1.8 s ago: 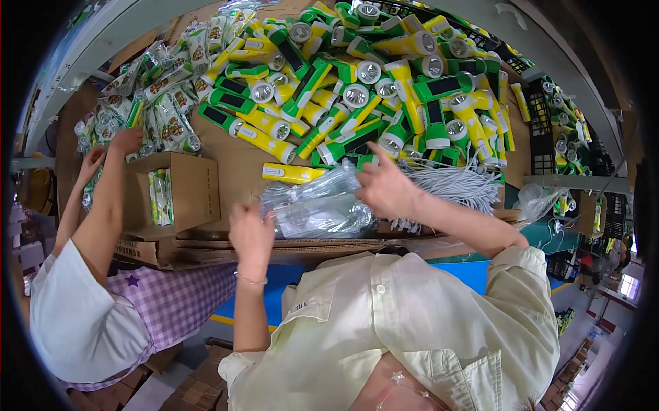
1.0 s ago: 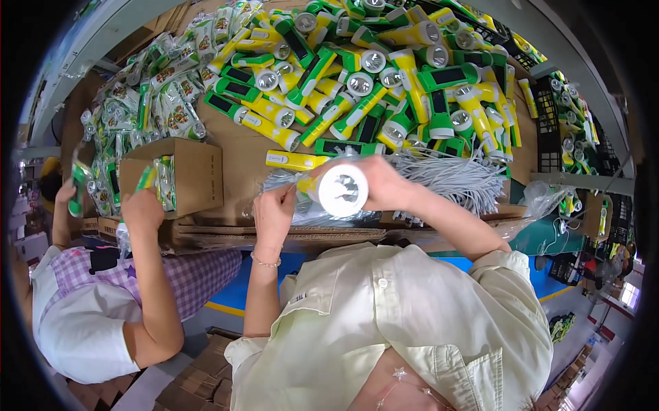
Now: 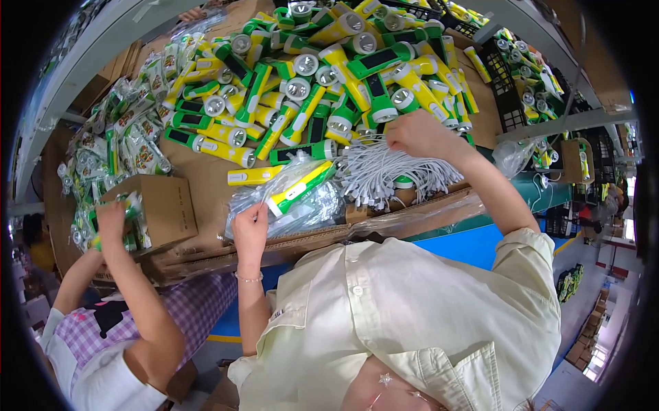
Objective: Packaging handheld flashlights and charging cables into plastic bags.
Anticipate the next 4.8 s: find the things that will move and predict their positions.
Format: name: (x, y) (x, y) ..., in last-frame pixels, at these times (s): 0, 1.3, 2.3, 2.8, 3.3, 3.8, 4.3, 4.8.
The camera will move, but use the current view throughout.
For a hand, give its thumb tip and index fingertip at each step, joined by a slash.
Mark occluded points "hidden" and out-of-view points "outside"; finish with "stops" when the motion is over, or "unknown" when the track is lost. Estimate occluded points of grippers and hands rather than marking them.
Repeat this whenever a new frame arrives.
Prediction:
green and yellow flashlight: (302, 189) (297, 193) (304, 180) (195, 145) hidden hidden hidden hidden
clear plastic bag: (299, 181) (290, 188) (294, 183) (190, 142) hidden hidden hidden hidden
white charging cable: (385, 146) (319, 175) (298, 184) (190, 143) hidden hidden hidden hidden
left hand: (266, 206)/(261, 204) (266, 207)/(266, 200) (260, 206)/(259, 203) (144, 151)/(143, 154) (189, 137)/(186, 133) (266, 209)/(260, 197) (281, 203)/(276, 197) (267, 218)/(262, 217)
right hand: (397, 147)/(397, 144) (316, 191)/(312, 185) (265, 203)/(262, 195) (294, 142)/(289, 125) (291, 201)/(283, 191) (280, 201)/(279, 197) (295, 195)/(286, 196) (318, 198)/(301, 196)

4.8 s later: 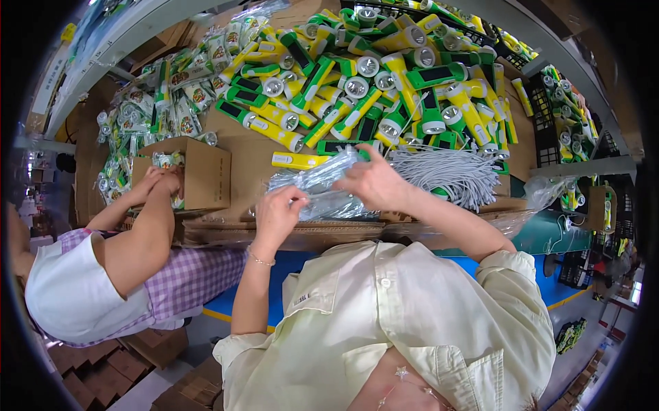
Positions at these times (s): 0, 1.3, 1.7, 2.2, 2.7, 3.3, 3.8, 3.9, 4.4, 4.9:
green and yellow flashlight: (312, 84) (312, 84) (312, 84) (309, 80) (318, 105) (332, 188) (340, 164) (330, 167) (332, 175) (333, 188)
clear plastic bag: (321, 176) (315, 179) (308, 182) (300, 181) (312, 187) (333, 168) (337, 165) (333, 165) (330, 174) (331, 180)
left hand: (306, 200)/(302, 198) (298, 197)/(292, 195) (278, 196)/(277, 196) (262, 196)/(262, 195) (282, 202)/(279, 193) (307, 184)/(309, 187) (311, 175)/(314, 172) (310, 179)/(312, 178) (294, 190)/(296, 194) (294, 193)/(290, 192)
right hand: (359, 191)/(343, 186) (340, 189)/(345, 184) (338, 187)/(347, 180) (310, 89)/(311, 81) (325, 112)/(324, 94) (339, 191)/(320, 176) (348, 181)/(340, 172) (348, 181)/(338, 170) (374, 184)/(364, 180) (407, 140)/(403, 138)

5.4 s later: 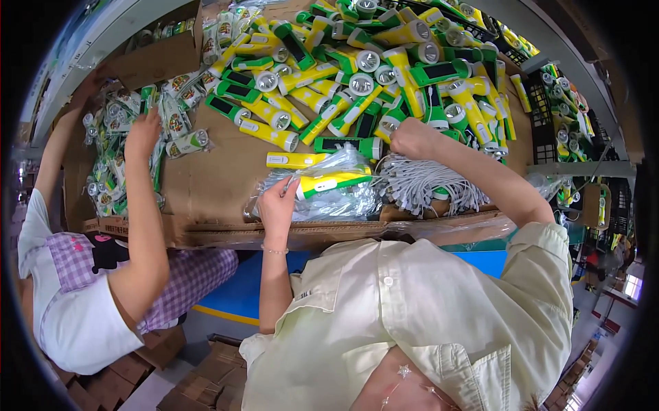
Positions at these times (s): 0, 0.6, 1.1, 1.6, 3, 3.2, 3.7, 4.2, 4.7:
green and yellow flashlight: (334, 184) (319, 183) (327, 179) (332, 168) hidden hidden hidden hidden hidden
clear plastic bag: hidden hidden hidden hidden (314, 189) (319, 181) (322, 181) (322, 171) (319, 172)
white charging cable: (389, 154) (292, 178) (330, 164) (329, 171) hidden hidden hidden hidden hidden
left hand: (295, 181)/(287, 176) (294, 176)/(290, 177) (299, 186)/(298, 180) (286, 186)/(285, 184) (293, 196)/(291, 185) (294, 198)/(293, 193) (314, 188)/(310, 182) (320, 190)/(316, 185) (308, 195)/(305, 192)
right hand: (405, 148)/(406, 147) (314, 175)/(311, 169) (354, 169)/(357, 166) (303, 177)/(305, 171) (313, 189)/(310, 183) (307, 192)/(305, 187) (324, 182)/(323, 180) (335, 184)/(330, 184) (348, 194)/(334, 188)

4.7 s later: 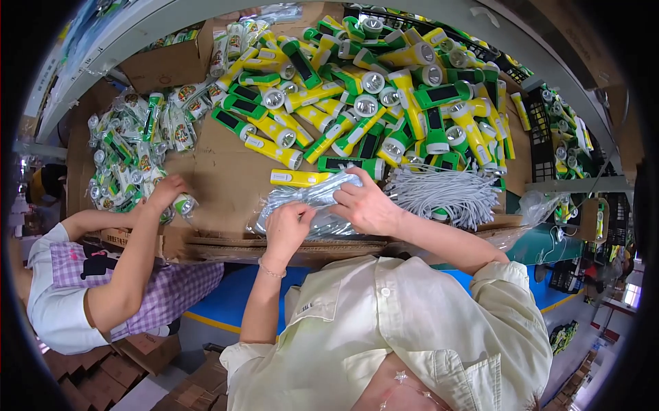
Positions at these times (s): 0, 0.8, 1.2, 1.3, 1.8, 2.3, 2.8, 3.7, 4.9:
green and yellow flashlight: (301, 179) (297, 183) (301, 175) (300, 174) (295, 190) (305, 187) (319, 199) (328, 198) (338, 203)
clear plastic bag: (323, 192) (317, 211) (320, 210) (319, 208) (324, 210) (324, 209) (329, 209) (324, 192) (336, 198)
left hand: (312, 214)/(309, 210) (296, 221)/(286, 222) (298, 219)/(288, 223) (297, 218)/(288, 221) (302, 219)/(292, 221) (305, 219)/(297, 222) (303, 213)/(296, 215) (305, 200)/(304, 191) (301, 199)/(297, 197)
right hand: (350, 214)/(337, 209) (302, 194)/(307, 178) (306, 181)/(299, 163) (305, 179)/(300, 161) (293, 181)/(297, 180) (301, 183)/(313, 179) (328, 203)/(330, 188) (352, 198)/(340, 184) (363, 154)/(361, 148)

